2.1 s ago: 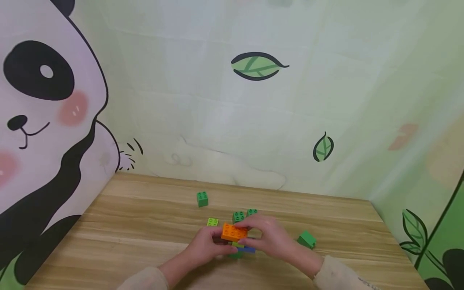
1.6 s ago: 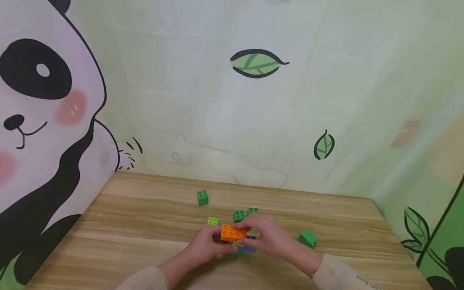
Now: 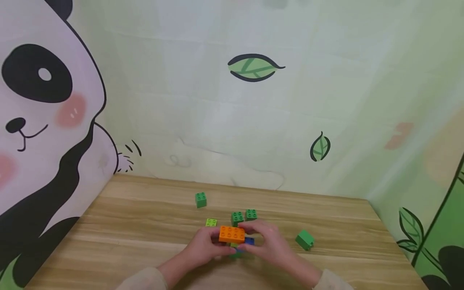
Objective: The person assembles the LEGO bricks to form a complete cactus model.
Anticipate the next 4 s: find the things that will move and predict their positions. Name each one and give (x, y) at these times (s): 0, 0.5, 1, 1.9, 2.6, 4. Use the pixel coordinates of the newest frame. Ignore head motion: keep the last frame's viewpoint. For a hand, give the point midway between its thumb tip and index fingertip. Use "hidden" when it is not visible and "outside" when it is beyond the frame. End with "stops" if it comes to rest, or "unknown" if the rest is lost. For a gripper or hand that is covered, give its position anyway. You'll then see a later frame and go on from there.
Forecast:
green square LEGO brick: (201, 200) (201, 200) (201, 200) (201, 200) (201, 199) (213, 201)
left hand: (232, 234) (229, 233) (210, 219) (195, 193) (200, 192) (211, 196)

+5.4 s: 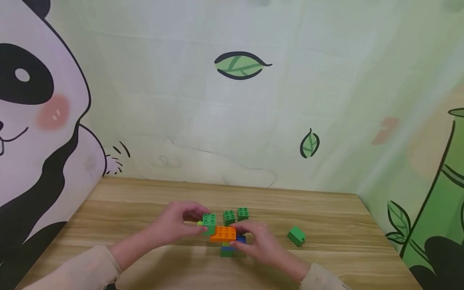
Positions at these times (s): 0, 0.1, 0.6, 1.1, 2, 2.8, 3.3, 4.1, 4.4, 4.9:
left hand: (208, 217) (209, 218) (210, 220) (211, 221) (210, 219) (199, 233) (203, 244) (211, 246) (216, 245) (222, 245)
right hand: (226, 228) (225, 228) (225, 228) (225, 229) (225, 229) (226, 229) (226, 229) (227, 232) (231, 229) (238, 228)

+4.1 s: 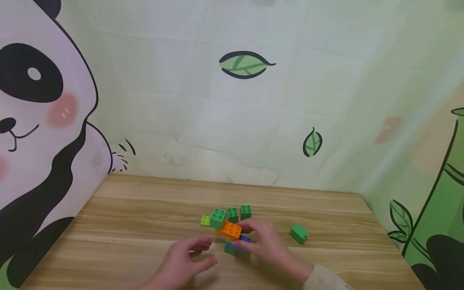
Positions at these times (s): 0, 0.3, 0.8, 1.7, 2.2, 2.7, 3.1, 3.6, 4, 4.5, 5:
lime green flat LEGO brick: (205, 220) (205, 220) (205, 220) (205, 220) (205, 220) (205, 220) (206, 220) (206, 223) (204, 234) (205, 252) (217, 269)
left hand: (215, 242) (219, 241) (226, 241) (221, 238) (211, 222) (208, 214) (207, 215) (206, 217) (203, 228) (205, 245) (217, 263)
right hand: (230, 228) (234, 226) (241, 225) (242, 234) stops

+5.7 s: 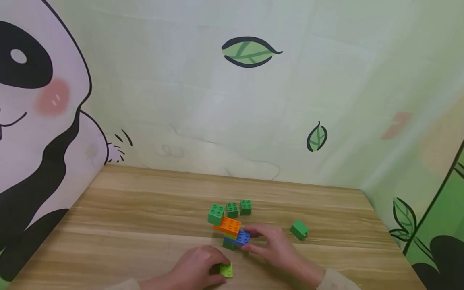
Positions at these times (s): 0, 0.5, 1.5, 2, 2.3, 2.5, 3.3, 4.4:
green square LEGO brick: (216, 213) (216, 214) (216, 211) (218, 209) (221, 205) (222, 204) stops
lime green flat LEGO brick: (226, 270) (232, 272) (231, 272) (231, 272) (231, 272) (231, 272) (232, 270) (254, 249)
left hand: (225, 263) (231, 264) (226, 232) (227, 229) (228, 226) (229, 224) stops
right hand: (238, 231) (238, 231) (248, 241) (236, 262) (230, 263) (229, 262) (229, 259) (250, 243)

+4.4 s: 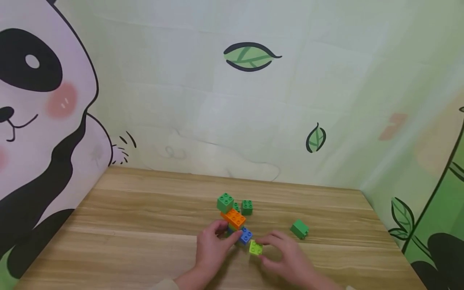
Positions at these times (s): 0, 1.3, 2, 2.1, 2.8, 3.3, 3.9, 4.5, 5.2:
lime green flat LEGO brick: (256, 247) (251, 233) (251, 235) (251, 234) (252, 232) (251, 233) (247, 234) stops
right hand: (251, 241) (246, 227) (245, 228) (244, 228) (243, 227) (242, 228) (237, 228) (243, 207) (237, 207)

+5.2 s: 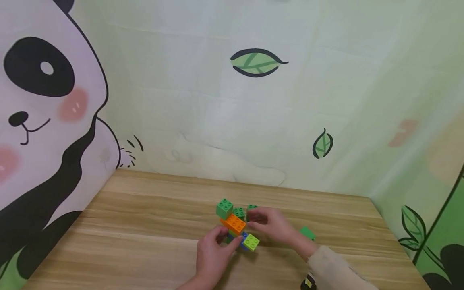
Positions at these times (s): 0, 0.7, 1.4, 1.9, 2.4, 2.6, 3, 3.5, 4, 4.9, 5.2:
green square LEGO brick: (240, 213) (240, 213) (240, 213) (252, 214) (259, 225) (258, 229) (258, 235) (255, 236) stops
right hand: (242, 212) (238, 207) (235, 207) (246, 207) (253, 216) (253, 220) (252, 225) (250, 228) stops

